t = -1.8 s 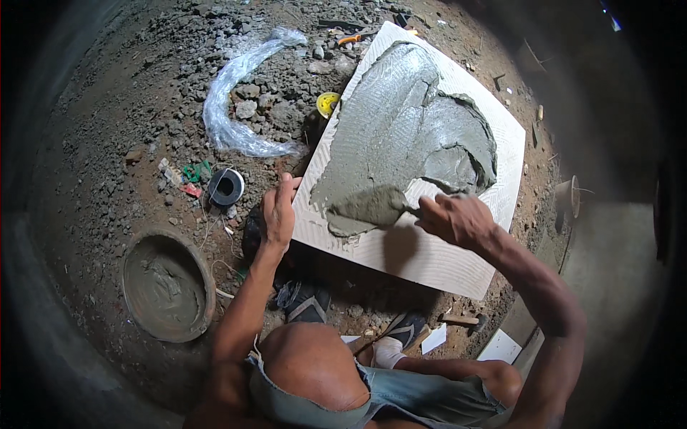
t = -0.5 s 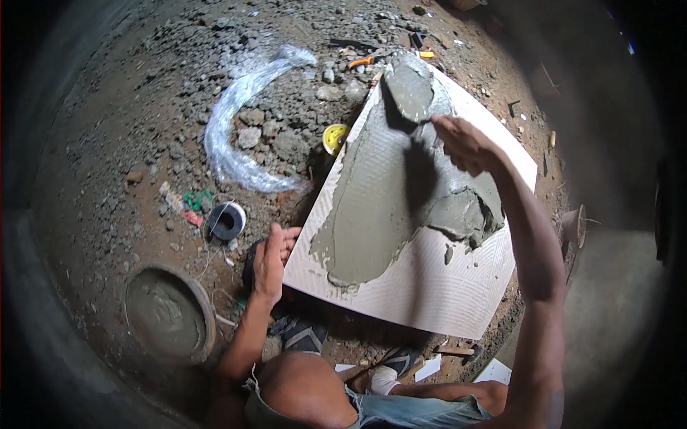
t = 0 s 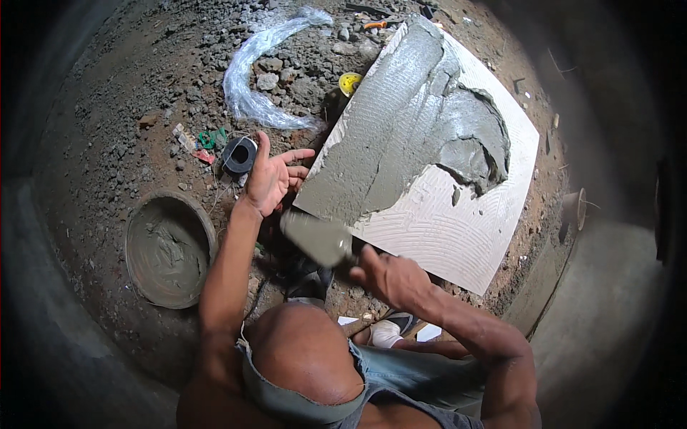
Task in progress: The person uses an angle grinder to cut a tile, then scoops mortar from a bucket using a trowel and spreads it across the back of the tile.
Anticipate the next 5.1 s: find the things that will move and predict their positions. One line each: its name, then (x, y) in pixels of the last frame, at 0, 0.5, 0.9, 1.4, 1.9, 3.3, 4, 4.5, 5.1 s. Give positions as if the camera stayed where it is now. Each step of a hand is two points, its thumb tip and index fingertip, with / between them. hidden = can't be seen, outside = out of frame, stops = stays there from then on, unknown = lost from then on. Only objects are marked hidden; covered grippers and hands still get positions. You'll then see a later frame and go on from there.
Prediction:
pointed mortar trowel with wooden handle: (321, 240) (395, 152) (451, 48) (460, 63) (385, 227) (515, 73) (438, 229) (428, 241) (514, 103)
left hand: (261, 129)/(314, 153) (305, 132)/(325, 143) (333, 124)/(337, 123) (330, 127)/(335, 123) (333, 123)/(335, 117) (327, 124)/(325, 121) (327, 118)/(332, 114) (330, 118)/(334, 112) (329, 123)/(330, 117)
right hand: (359, 264)/(376, 254) (431, 175)/(444, 167) (472, 59)/(476, 67) (490, 77)/(502, 96) (422, 249)/(432, 245) (531, 92)/(529, 110) (470, 243)/(472, 247) (452, 273)/(461, 267) (521, 118)/(522, 131)

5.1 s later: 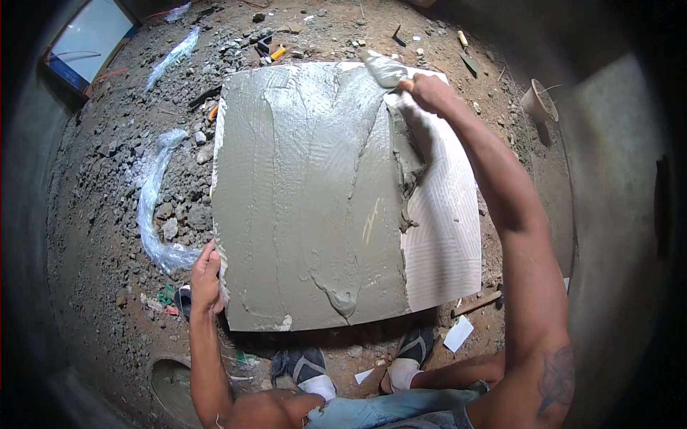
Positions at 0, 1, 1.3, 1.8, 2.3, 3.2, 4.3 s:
pointed mortar trowel with wooden handle: (385, 71) (463, 92) (459, 105) (457, 119) (402, 176) (404, 177) (469, 236)
right hand: (403, 80)/(418, 91) (473, 102)/(479, 120) (480, 128)/(483, 144) (464, 137)/(472, 151) (430, 198)/(442, 202) (406, 205)/(424, 209) (453, 262)/(460, 267)

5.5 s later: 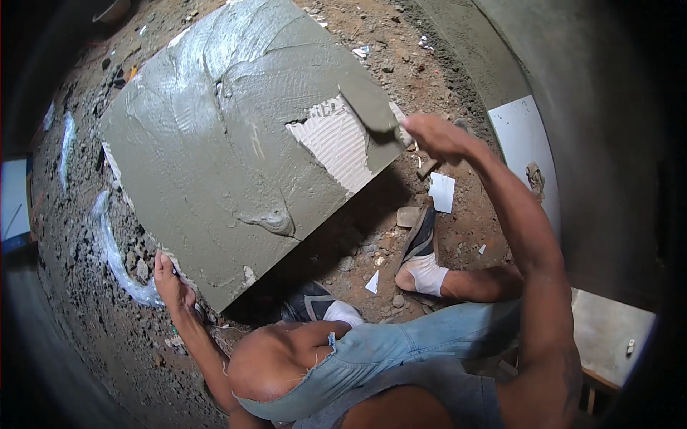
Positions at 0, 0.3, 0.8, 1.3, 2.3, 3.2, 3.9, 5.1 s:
pointed mortar trowel with wooden handle: (371, 109) (376, 231) (326, 158) (442, 140) (377, 114) (349, 112) (187, 118) outside
right hand: (406, 119)/(418, 134) (412, 244)/(421, 237) (355, 188)/(373, 176) (449, 157)/(452, 170) (394, 148)/(402, 164) (366, 151)/(380, 148) (202, 133)/(226, 143) outside/(256, 0)

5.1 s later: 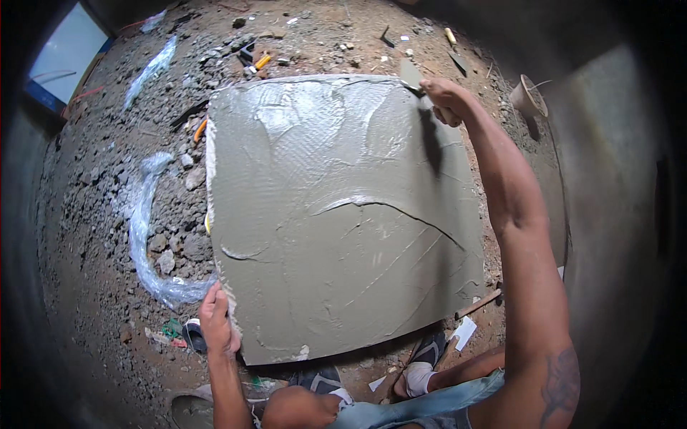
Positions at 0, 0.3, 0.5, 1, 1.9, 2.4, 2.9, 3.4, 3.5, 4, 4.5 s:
pointed mortar trowel with wooden handle: (411, 76) (474, 91) (405, 83) (253, 200) (266, 88) (360, 342) (316, 142) (350, 184) (366, 249) (389, 273) (379, 100)
right hand: (425, 78)/(429, 94) (478, 100)/(475, 116) (435, 96)/(440, 116) (287, 210)/(311, 205) (293, 88)/(316, 89) (404, 346)/(417, 328) (358, 153)/(377, 141) (393, 194)/(404, 192) (407, 258)/(415, 245) (436, 277)/(446, 263) (405, 111)/(421, 119)

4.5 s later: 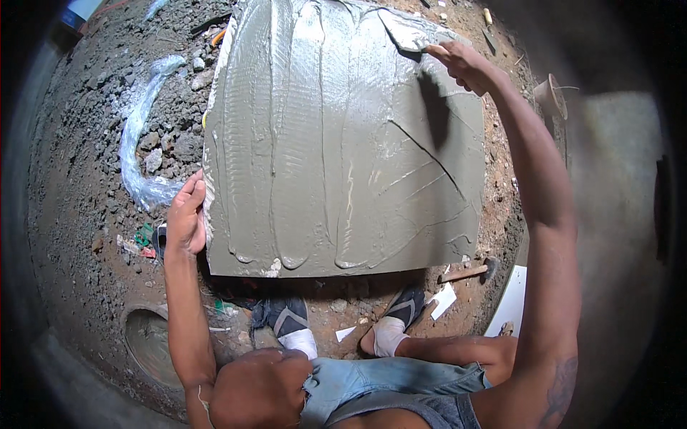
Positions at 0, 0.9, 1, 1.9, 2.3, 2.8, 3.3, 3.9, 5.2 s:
pointed mortar trowel with wooden handle: (406, 33) (436, 197) (447, 132) (441, 286) (472, 67) (454, 256) (457, 252) (289, 294) (467, 247)
left hand: (202, 180)/(212, 166) (201, 178)/(209, 164) (201, 179)/(209, 165) (197, 178)/(207, 165) (198, 179)/(205, 167) (199, 179)/(202, 167) (199, 180)/(218, 182) (204, 178)/(225, 178) (199, 168)/(216, 179)
right hand: (430, 47)/(444, 61) (471, 209)/(484, 200) (481, 152)/(492, 148) (470, 304)/(477, 298) (487, 85)/(487, 107) (462, 279)/(461, 285) (443, 282)/(430, 290) (310, 334)/(327, 323) (422, 270)/(445, 272)

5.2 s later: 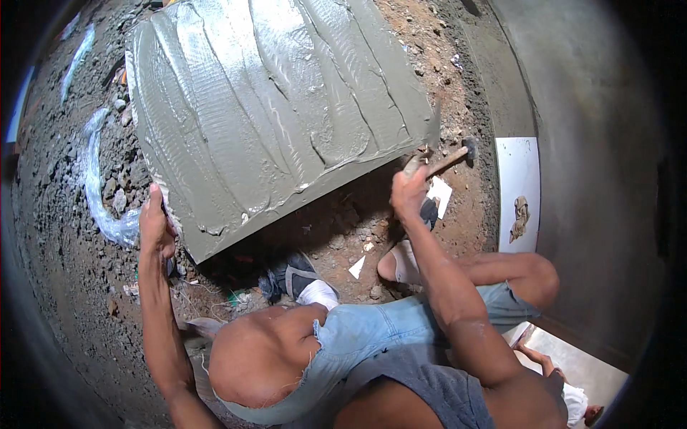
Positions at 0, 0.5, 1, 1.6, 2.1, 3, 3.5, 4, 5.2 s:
pointed mortar trowel with wooden handle: (430, 132) (297, 225) (435, 162) (434, 192) (325, 202) (219, 180) (128, 34) outside (385, 19)
left hand: (151, 179)/(172, 183) (149, 178)/(170, 185) (153, 180)/(169, 184) (149, 179)/(168, 182) (151, 182)/(170, 184) (162, 182)/(182, 178) (155, 164)/(174, 159) (151, 171)/(173, 171) (147, 172)/(163, 165)
right hand: (397, 172)/(422, 166) (320, 253)/(326, 238) (430, 222)/(427, 213) (434, 212)/(424, 226) (344, 240)/(345, 253) (276, 180)/(291, 168) (137, 20)/(161, 20) outside (400, 18)/(400, 34)

